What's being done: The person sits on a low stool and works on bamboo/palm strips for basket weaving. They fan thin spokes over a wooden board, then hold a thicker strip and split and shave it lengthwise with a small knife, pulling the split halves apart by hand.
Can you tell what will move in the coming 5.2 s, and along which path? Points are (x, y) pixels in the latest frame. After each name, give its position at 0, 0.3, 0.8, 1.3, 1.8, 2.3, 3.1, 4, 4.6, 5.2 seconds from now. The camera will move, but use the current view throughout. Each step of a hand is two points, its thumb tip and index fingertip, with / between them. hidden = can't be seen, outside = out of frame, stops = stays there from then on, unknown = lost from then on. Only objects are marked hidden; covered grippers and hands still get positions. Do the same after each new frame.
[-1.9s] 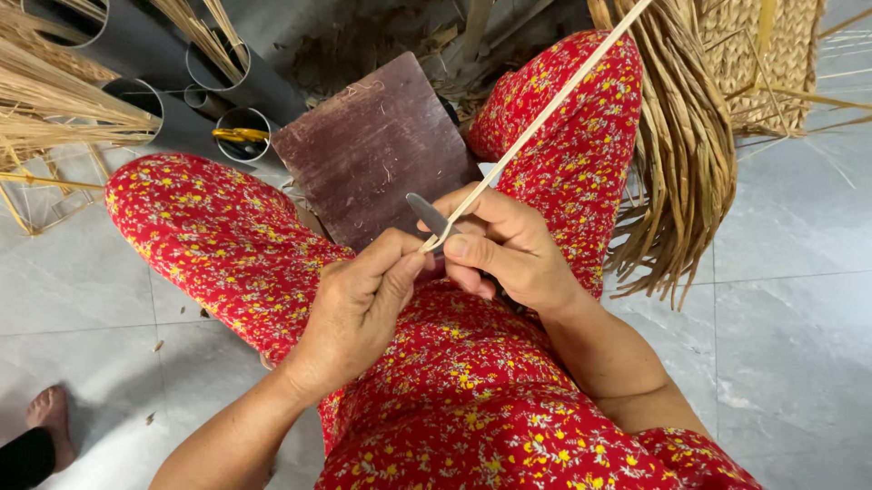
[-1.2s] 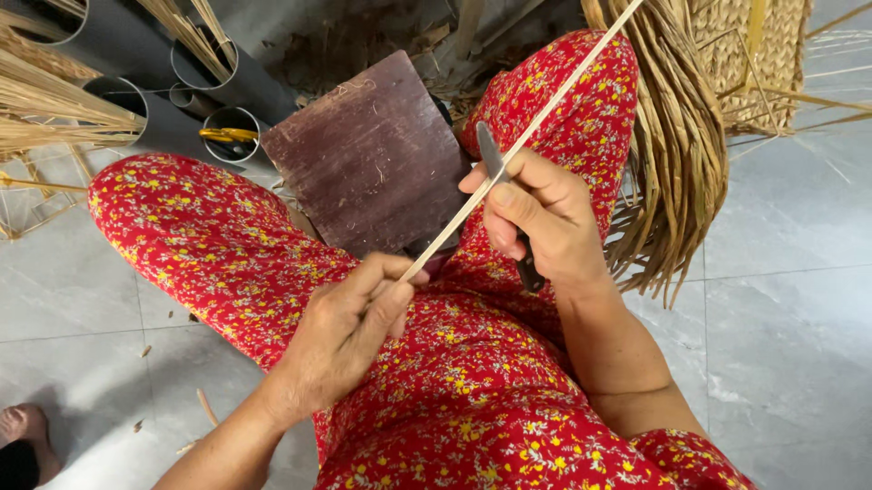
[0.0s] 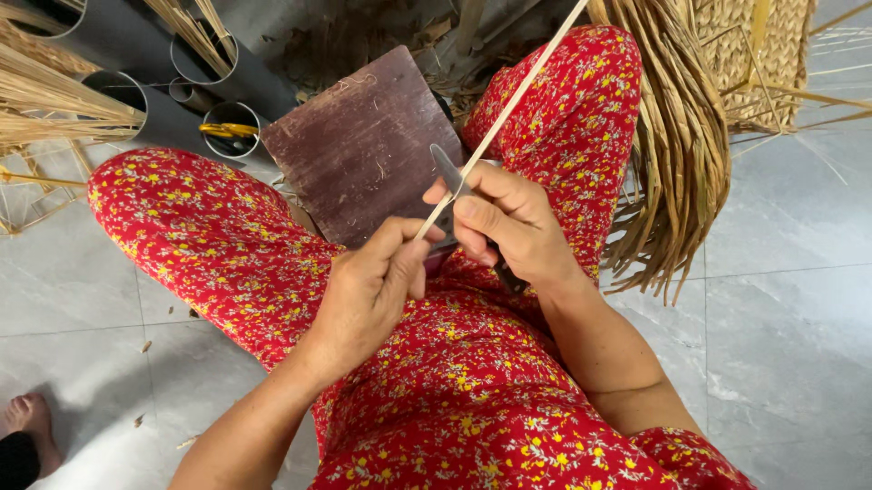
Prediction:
small black-handled knife: (477, 225) (508, 193) (575, 147) (520, 128) (519, 101) (503, 92) outside outside (391, 23) (368, 141)
long pale bamboo strip: (488, 142) (463, 189) (400, 206) (435, 176) (434, 169) (386, 210) stops
thin pale bamboo strip: hidden hidden hidden hidden (299, 170) (261, 162) (353, 86) (341, 76) (208, 45) outside
left hand: (421, 251)/(431, 244) (411, 258)/(421, 266) (384, 241)/(404, 248) (396, 224)/(400, 212) (295, 119)/(310, 119) (207, 1)/(216, 6) (337, 96)/(350, 96) (318, 132)/(325, 129) (227, 98)/(231, 92) (263, 107)/(268, 100)
right hand: (471, 197)/(446, 196) (500, 163)/(474, 161) (588, 97)/(561, 72) (501, 93)/(489, 103) (516, 44)/(505, 61) (491, 42)/(502, 27) outside outside (397, 38)/(383, 5) (357, 139)/(353, 120)

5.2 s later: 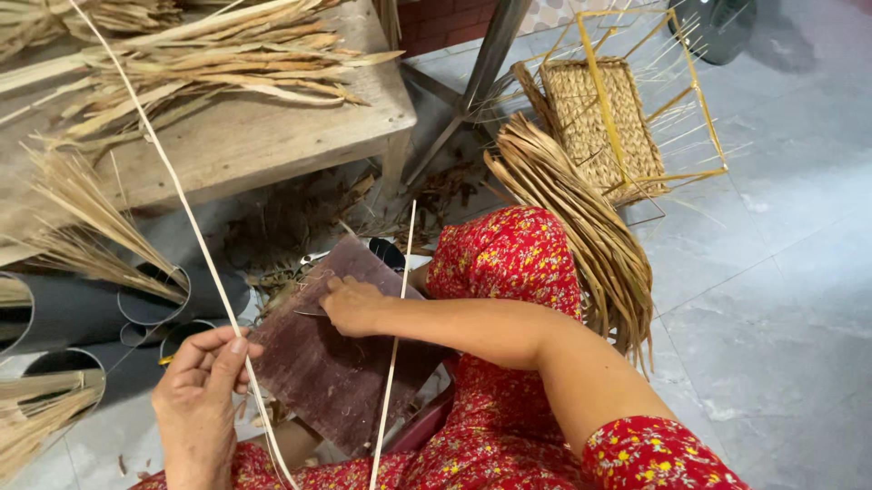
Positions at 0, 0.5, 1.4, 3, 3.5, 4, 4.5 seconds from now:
small black-handled knife: (338, 316) (359, 282) stops
thin pale bamboo strip: (195, 231) (217, 253) (326, 246) (137, 320) (206, 273) (367, 150) (555, 29)
left hand: (239, 343)/(240, 332) (238, 327)/(241, 319) (299, 340)/(302, 329) (128, 324)/(137, 321) (248, 295)/(245, 283) (167, 326)/(184, 326) outside

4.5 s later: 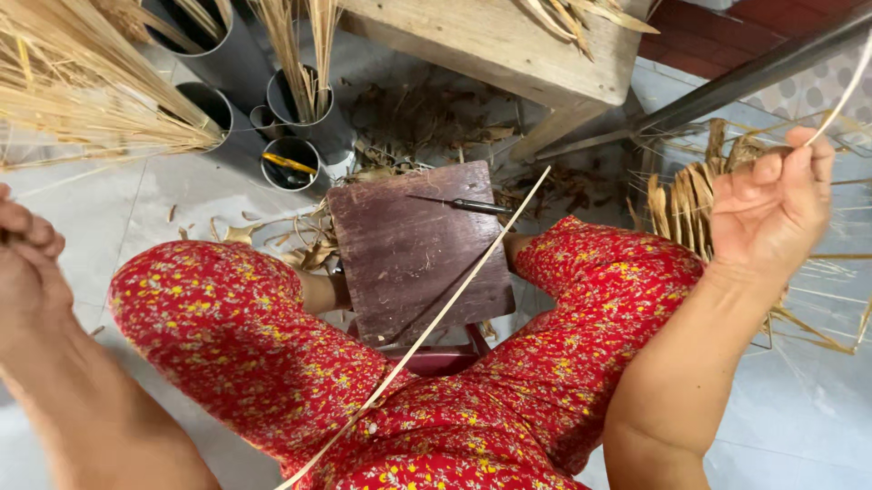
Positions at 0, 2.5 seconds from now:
left hand: (8, 197)/(15, 201) (288, 67)/(285, 55)
right hand: (805, 149)/(792, 152) (495, 190)/(487, 184)

